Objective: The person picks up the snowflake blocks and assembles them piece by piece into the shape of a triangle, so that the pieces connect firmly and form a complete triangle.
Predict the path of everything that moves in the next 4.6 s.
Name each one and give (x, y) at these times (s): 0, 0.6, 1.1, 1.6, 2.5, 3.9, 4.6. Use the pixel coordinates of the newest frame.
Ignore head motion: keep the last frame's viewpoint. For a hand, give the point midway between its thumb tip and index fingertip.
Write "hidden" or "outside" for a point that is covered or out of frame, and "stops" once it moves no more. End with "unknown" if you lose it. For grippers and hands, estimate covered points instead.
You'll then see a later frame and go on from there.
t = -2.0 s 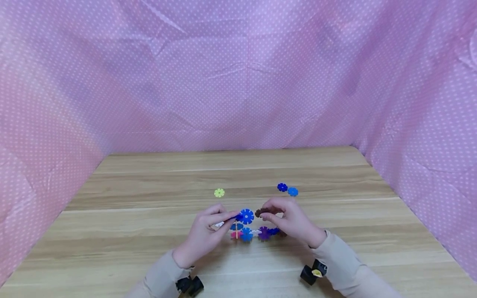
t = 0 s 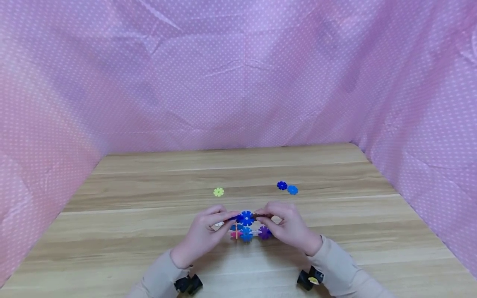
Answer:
light blue snowflake block: (293, 190) (293, 190) (293, 190) (293, 190) (293, 190) (294, 192) (281, 202)
left hand: (236, 220) (248, 217) (249, 216) stops
right hand: (254, 219) (255, 218) (260, 215) (290, 186) (298, 183) (292, 194) (281, 205)

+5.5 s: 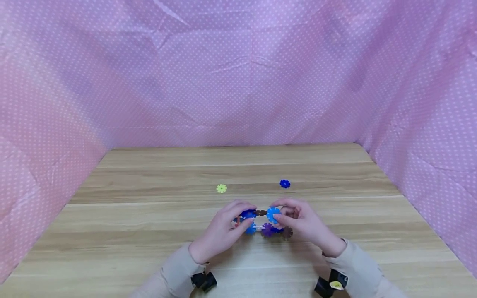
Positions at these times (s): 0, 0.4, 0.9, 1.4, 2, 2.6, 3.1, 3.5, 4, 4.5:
multicolored snowflake block assembly: (256, 223) (256, 224) (256, 224) (257, 225) (257, 227) (258, 224) (253, 226) (248, 226) (244, 228) (244, 228)
brown snowflake block: (261, 213) (261, 214) (261, 215) (261, 216) (259, 219) (259, 213) (255, 217) (248, 217) (244, 220) (244, 219)
light blue snowflake block: (274, 215) (273, 217) (273, 217) (272, 219) (269, 221) (270, 215) (265, 218) (258, 218) (254, 221) (255, 221)
left hand: (254, 216) (255, 218) (254, 218) (255, 219) (255, 222) (250, 214) (245, 217) (244, 224) (241, 224) (241, 222)
right hand: (272, 213) (271, 215) (270, 215) (269, 217) (266, 220) (267, 213) (261, 216) (255, 216) (264, 199) (284, 180)

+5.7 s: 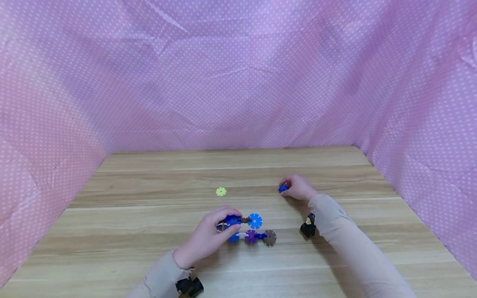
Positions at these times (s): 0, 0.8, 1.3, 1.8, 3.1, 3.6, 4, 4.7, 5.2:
multicolored snowflake block assembly: (244, 229) (243, 228) (243, 227) (243, 227) (243, 228) (242, 224) (233, 227) (207, 226) (200, 225)
brown snowflake block: (245, 220) (244, 218) (243, 217) (243, 217) (243, 219) (241, 212) (231, 214) (202, 212) (195, 211)
light blue snowflake block: (255, 221) (255, 219) (253, 217) (252, 218) (253, 219) (252, 213) (241, 213) (213, 211) (205, 209)
dark blue snowflake block: (283, 189) (278, 198) (270, 216) (266, 216) (264, 218) (263, 213) (252, 213) (223, 208) (217, 207)
left hand: (241, 224) (240, 222) (238, 220) (239, 220) (238, 221) (228, 216) (218, 219) (187, 220) (179, 219)
right hand: (280, 192) (275, 203) (267, 221) (263, 222) (260, 222) (260, 217) (253, 217) (225, 220) (219, 223)

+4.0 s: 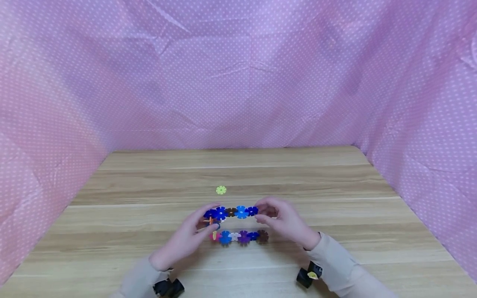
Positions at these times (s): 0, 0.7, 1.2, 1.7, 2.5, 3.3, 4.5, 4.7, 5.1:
multicolored snowflake block assembly: (233, 225) (207, 225) (200, 223) (202, 223) (216, 221) (225, 221) (226, 227) stops
brown snowflake block: (231, 212) (203, 210) (195, 209) (198, 209) (212, 207) (220, 209) hidden hidden hidden
light blue snowflake block: (241, 212) (213, 209) (206, 208) (208, 208) (223, 207) (231, 209) (231, 216) (229, 215) (225, 216)
dark blue snowflake block: (252, 211) (223, 207) (217, 205) (219, 205) (233, 205) (241, 207) (240, 215) (239, 213) (235, 215)
white snowflake block: hidden (220, 217) (220, 218) (231, 215) (247, 203) (252, 207) (251, 215) (249, 214) (246, 215)
left hand: (218, 217) (188, 218) (180, 217) (183, 217) (198, 217) (224, 210) (226, 221) (224, 221) (221, 220)
right hand: (253, 215) (225, 219) (219, 222) (227, 220) (242, 203) (246, 205) (244, 214) (243, 212) (240, 209)

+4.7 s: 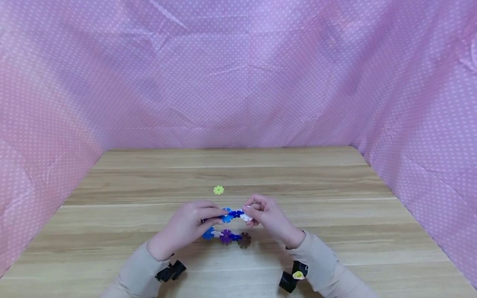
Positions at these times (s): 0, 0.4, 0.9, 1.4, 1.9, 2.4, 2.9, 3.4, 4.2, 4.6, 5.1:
multicolored snowflake block assembly: (223, 227) (222, 227) (222, 227) (223, 228) (223, 227) (223, 225) (220, 217) (216, 214) (257, 229) stops
brown snowflake block: hidden hidden hidden hidden hidden (212, 214) (209, 202) (223, 211) (243, 225) (242, 227) (240, 225)
light blue snowflake block: (227, 215) (222, 216) (221, 217) (223, 218) (223, 217) (223, 215) (219, 202) (216, 190) hidden hidden hidden
dark blue snowflake block: (236, 214) (233, 215) (232, 217) (234, 217) (235, 217) (234, 213) (231, 200) (225, 186) (245, 208) (245, 212) (247, 208)
white snowflake block: (247, 214) (244, 215) (244, 216) (245, 217) (247, 216) (245, 213) (241, 198) (235, 181) (247, 200) (245, 204) (249, 199)
yellow snowflake block: (218, 190) (218, 190) (218, 190) (218, 190) (219, 191) (235, 197) (255, 211) (258, 219) (270, 191) (266, 193) (260, 192)
left hand: (222, 221) (218, 220) (216, 221) (218, 221) (219, 222) (218, 218) (215, 206) (213, 194) (240, 224) (242, 211) (248, 209)
right hand: (240, 212) (238, 209) (238, 193) (224, 192) (215, 200) (229, 204) (246, 218) (247, 224) (267, 191) (261, 196) (256, 195)

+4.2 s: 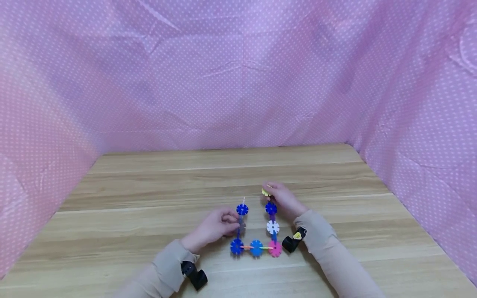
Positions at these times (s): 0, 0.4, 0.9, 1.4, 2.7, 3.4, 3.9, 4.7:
multicolored snowflake block assembly: (255, 230) (255, 232) (253, 232) (249, 233) (245, 239) (246, 235) (246, 234) (242, 234)
brown snowflake block: (241, 226) (240, 229) (237, 226) (235, 228) (233, 236) (233, 233) (231, 234) (228, 233)
light blue snowflake block: hidden hidden hidden (239, 219) (235, 227) (235, 225) (232, 225) (231, 225)
dark blue snowflake block: (242, 209) (242, 213) (244, 209) (243, 210) (240, 218) (238, 216) (232, 216) (233, 216)
white snowflake block: (244, 201) (242, 205) (246, 200) (247, 202) (245, 209) (241, 209) (234, 208) (236, 208)
yellow snowflake block: (266, 191) (262, 193) (256, 193) (254, 195) (250, 203) (243, 200) (235, 201) (239, 201)
left hand: (237, 225) (239, 212) (245, 210) (246, 208) (245, 212) (240, 212) (229, 202) (236, 202)
right hand: (263, 192) (258, 196) (253, 195) (251, 195) (247, 202) (250, 202) (248, 209) (242, 215)

